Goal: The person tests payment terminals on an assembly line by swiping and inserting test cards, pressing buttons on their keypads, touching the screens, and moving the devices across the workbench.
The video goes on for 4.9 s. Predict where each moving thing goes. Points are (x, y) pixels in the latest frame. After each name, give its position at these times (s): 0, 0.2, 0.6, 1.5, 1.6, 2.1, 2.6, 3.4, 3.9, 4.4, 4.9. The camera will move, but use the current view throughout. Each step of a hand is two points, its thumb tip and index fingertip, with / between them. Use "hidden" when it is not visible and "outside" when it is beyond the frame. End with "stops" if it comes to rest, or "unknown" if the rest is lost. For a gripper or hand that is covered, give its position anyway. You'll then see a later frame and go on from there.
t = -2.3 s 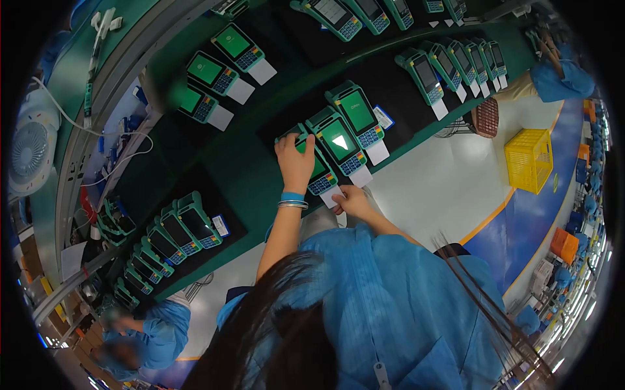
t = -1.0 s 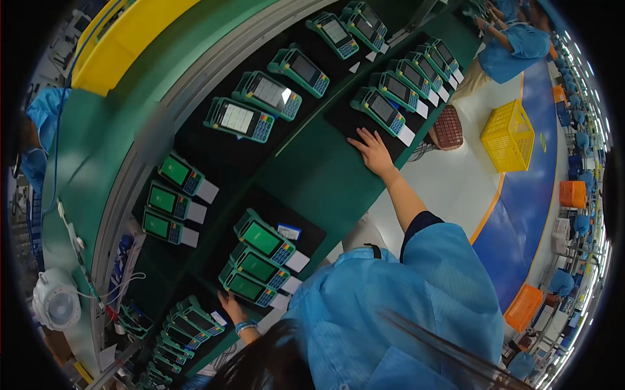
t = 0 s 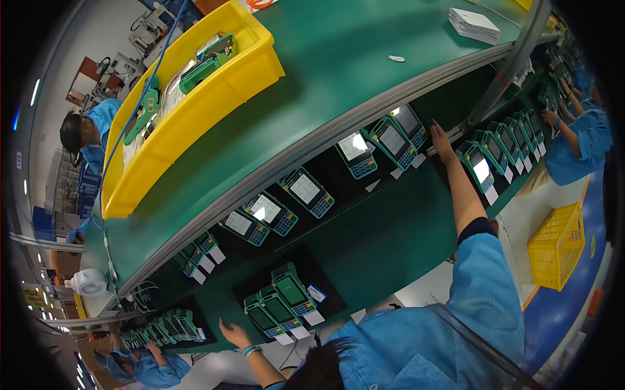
green payment terminal: (262, 318) (262, 318) (262, 318) (262, 318) (262, 318) (262, 318) (262, 318) (270, 313) (303, 295) (295, 300) (295, 300)
green payment terminal: (277, 309) (277, 309) (277, 309) (277, 309) (277, 309) (277, 309) (277, 309) (289, 308) (313, 295) (318, 292) (318, 292)
green payment terminal: (292, 290) (292, 290) (292, 290) (292, 290) (292, 290) (292, 290) (292, 290) (306, 290) (330, 276) stops
black tray: (288, 297) (288, 297) (288, 297) (288, 297) (288, 297) (288, 297) (293, 300) (298, 298) (317, 285) stops
black tray: (383, 151) (383, 149) (394, 166) (401, 253) (398, 249) (396, 243) (389, 250) (436, 207) (463, 195) stops
green payment terminal: (355, 153) (352, 154) (366, 164) (383, 268) (382, 262) (382, 255) (377, 260) (427, 218) (465, 196) stops
green payment terminal: (393, 143) (391, 146) (406, 175) (415, 266) (414, 258) (412, 243) (397, 238) (444, 202) (477, 191) hidden hidden
green payment terminal: (409, 125) (409, 126) (430, 161) (431, 242) (429, 234) (430, 224) (422, 231) (465, 199) (490, 189) hidden hidden
black tray: (184, 324) (184, 324) (184, 324) (184, 324) (184, 324) (184, 324) (184, 324) (184, 324) (184, 324) (184, 324) (223, 313)
white test card: (284, 339) (284, 339) (284, 339) (284, 339) (284, 339) (284, 339) (284, 339) (290, 339) (322, 321) (315, 325) (315, 325)
left hand: (229, 324)/(220, 319) (267, 288)/(258, 277) (334, 166)/(324, 149) (365, 283)/(351, 275) (365, 276)/(346, 267) (268, 315)/(264, 314) (266, 336)/(262, 337) (270, 335)/(257, 324) (294, 323)/(276, 311) (212, 334)/(208, 330) (205, 328)/(196, 323)
right hand: (433, 129)/(432, 122) (426, 126)/(425, 123) (444, 175)/(447, 161) (455, 241)/(457, 226) (452, 231)/(454, 216) (423, 270)/(452, 234) (384, 287)/(384, 268) (403, 238)/(391, 224) (426, 222)/(418, 211) (270, 314)/(265, 307) (230, 319)/(224, 305)

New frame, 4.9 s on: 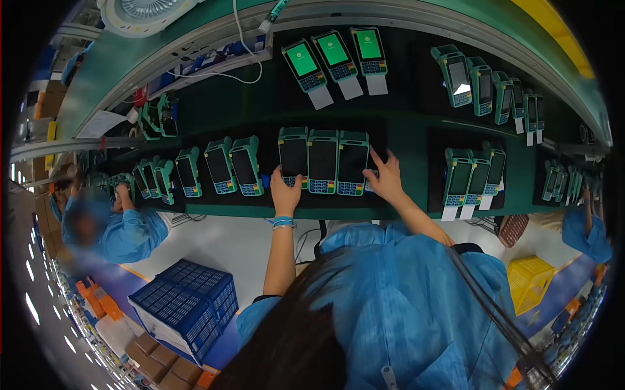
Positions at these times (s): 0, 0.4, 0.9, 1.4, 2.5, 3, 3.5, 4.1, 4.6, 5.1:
black tray: (329, 162) (328, 160) (328, 160) (328, 160) (328, 160) (328, 160) (328, 160) (351, 170) (348, 108) (357, 73)
green payment terminal: (294, 158) (294, 157) (296, 155) (296, 155) hidden (297, 156) (295, 156) (318, 163) (312, 102) (315, 68)
green payment terminal: (323, 162) (324, 161) (324, 161) (324, 161) (324, 161) (324, 161) (324, 161) (347, 171) (349, 104) (346, 65)
green payment terminal: (353, 164) (353, 162) (353, 161) hidden (353, 160) (354, 161) (353, 162) (376, 175) (383, 98) (376, 63)
right hand: (366, 172)/(373, 148) (341, 207)/(330, 182) (345, 205)/(331, 181) unknown

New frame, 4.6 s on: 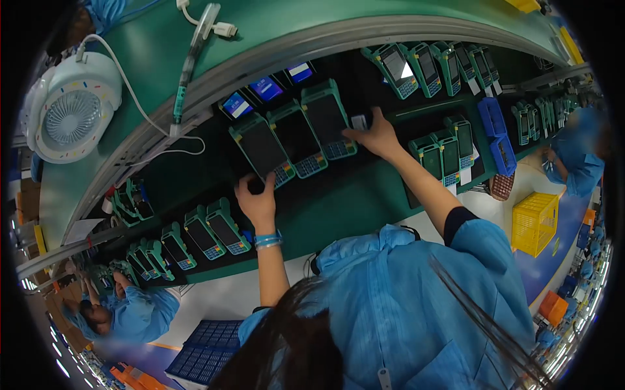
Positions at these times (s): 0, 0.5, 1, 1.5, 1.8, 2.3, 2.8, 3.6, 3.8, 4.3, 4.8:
black tray: (298, 144) (296, 104) (278, 93) (278, 93) (278, 93) (278, 93) (278, 93) (278, 93) (278, 93) (278, 93) hidden
green payment terminal: (262, 151) (253, 115) (243, 106) (243, 106) (243, 106) (243, 106) (243, 106) (243, 106) (243, 106) hidden hidden
green payment terminal: (297, 140) (282, 101) (273, 91) (273, 91) (273, 91) (273, 91) (273, 91) (273, 91) (273, 91) hidden hidden
green payment terminal: (328, 121) (310, 88) (306, 75) (306, 75) (306, 75) (306, 75) (306, 75) (306, 75) (306, 75) hidden hidden
blue plastic parts bins: (497, 136) (497, 136) (498, 135) (502, 156) (304, 196) (167, 181) (170, 170) stops
small stack of white cards: hidden hidden hidden hidden hidden hidden hidden (563, 46) (562, 44) (569, 50) (551, 122)
left hand: (272, 175)/(255, 177) (249, 129)/(226, 130) (340, 233)/(328, 220) outside outside outside outside (532, 168)/(527, 167) (529, 151)/(523, 152) (541, 116)/(538, 117) (548, 115)/(549, 122)
right hand: (345, 134)/(373, 110) (372, 87)/(379, 73) (488, 140)/(495, 131) (502, 170)/(506, 168) (320, 218)/(320, 208) (175, 201)/(163, 189) (345, 157)/(339, 146) unknown

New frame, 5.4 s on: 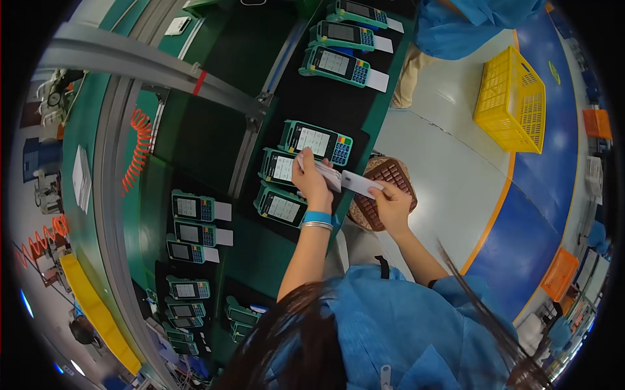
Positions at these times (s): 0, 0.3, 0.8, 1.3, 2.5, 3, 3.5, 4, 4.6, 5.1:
small stack of white cards: (322, 173) (300, 151) (321, 177) (274, 182) (265, 220) (265, 239) (238, 328) hidden hidden hidden
white test card: (361, 184) (363, 161) stops
white test card: hidden hidden hidden hidden (340, 227) (325, 226) stops
white test card: hidden hidden hidden hidden hidden hidden (245, 336) (211, 303) (206, 299) (198, 303)
green payment terminal: (188, 289) (188, 289) (188, 289) (188, 289) (188, 289) (188, 289) (188, 289) (186, 292) (189, 297) (183, 306)
left hand: (306, 148)/(309, 150) (304, 142)/(285, 124) (315, 156)/(311, 156) (278, 170)/(262, 158) (261, 201)/(249, 194) (255, 226)/(244, 221) (223, 324)/(227, 323) (178, 301)/(164, 297) (176, 301)/(174, 300) (174, 303)/(175, 303)
right hand: (370, 190)/(372, 181) (368, 163)/(368, 158) (339, 190)/(336, 169) (357, 185)/(358, 183) (350, 229)/(352, 222) (332, 222)/(336, 206) (263, 324)/(262, 317) (224, 288)/(226, 283) (219, 285)/(222, 280) (218, 290)/(222, 285)

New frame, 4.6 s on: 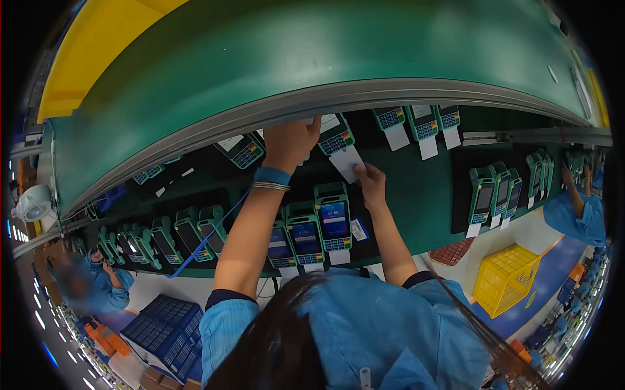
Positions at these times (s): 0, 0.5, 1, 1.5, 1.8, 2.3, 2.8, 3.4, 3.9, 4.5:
small stack of white cards: hidden hidden (255, 135) (248, 138) (243, 139) (204, 155) (210, 166) (189, 238) (182, 280) (205, 284)
white test card: hidden (341, 174) (315, 171) (299, 163) (309, 167) stops
white test card: hidden hidden hidden hidden hidden (277, 181) (267, 174) (254, 167) stops
green payment terminal: (333, 133) (308, 129) stops
green payment terminal: hidden hidden (280, 139) (275, 142) (273, 140) (268, 146) stops
green payment terminal: (239, 148) (239, 148) hidden hidden hidden (224, 150) (240, 159) (240, 157) (220, 141) (220, 141)
black tray: (193, 234) (193, 234) (193, 234) (193, 234) (193, 234) (193, 234) (193, 234) (193, 234) (197, 239) (208, 237)
green payment terminal: (193, 236) (193, 236) (193, 236) (193, 236) (193, 236) (193, 236) (193, 236) (193, 236) (203, 236) (210, 235)
green payment terminal: (215, 229) (215, 229) (215, 229) (215, 229) (215, 229) (215, 229) (215, 229) (215, 229) (232, 236) (239, 234)
left hand: (318, 114)/(304, 106) (304, 109)/(289, 109) (261, 124)/(249, 106) (256, 125)/(245, 124) (250, 127)/(242, 126) (202, 133)/(192, 128) (208, 140)/(207, 136) (208, 136)/(201, 128) (177, 268)/(176, 267) (192, 265)/(198, 268)
right hand: (356, 165)/(354, 162) (351, 168)/(354, 168) (328, 174)/(327, 169) (304, 158)/(303, 157) (295, 177)/(298, 162) (281, 186)/(285, 183) (269, 177)/(272, 174) (252, 163)/(258, 165) (229, 202)/(227, 190) (233, 201)/(228, 189)

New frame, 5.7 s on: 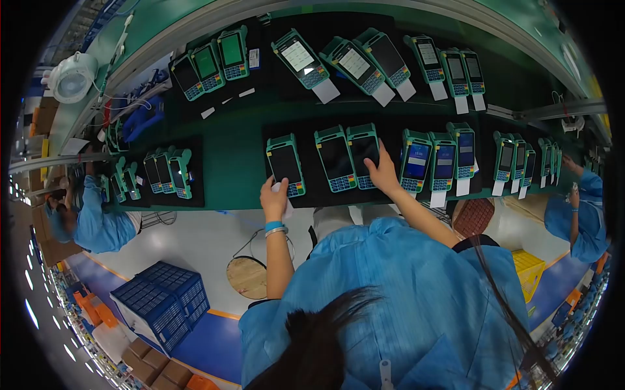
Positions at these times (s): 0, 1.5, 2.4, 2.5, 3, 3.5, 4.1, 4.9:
small stack of white cards: (282, 198) (293, 188) (297, 189) (297, 189) (298, 190) (302, 188) (300, 188) (275, 193)
green payment terminal: (285, 167) (293, 152) (294, 151) (294, 151) (294, 151) (294, 149) (291, 150) (290, 153)
green payment terminal: (336, 160) (321, 150) stops
green payment terminal: (365, 157) (351, 147) stops
left hand: (286, 180)/(270, 176) (303, 172)/(271, 151) (304, 173)/(272, 151) (304, 172)/(272, 151) (304, 173)/(273, 151) (305, 172)/(273, 152) (308, 172)/(274, 152) (274, 170)/(257, 165)
right hand: (367, 159)/(381, 138) (345, 190)/(333, 170) (346, 191)/(335, 167) (347, 191)/(336, 167) (348, 193)/(336, 167) (349, 192)/(336, 166) (351, 191)/(337, 166) (366, 176)/(364, 156)

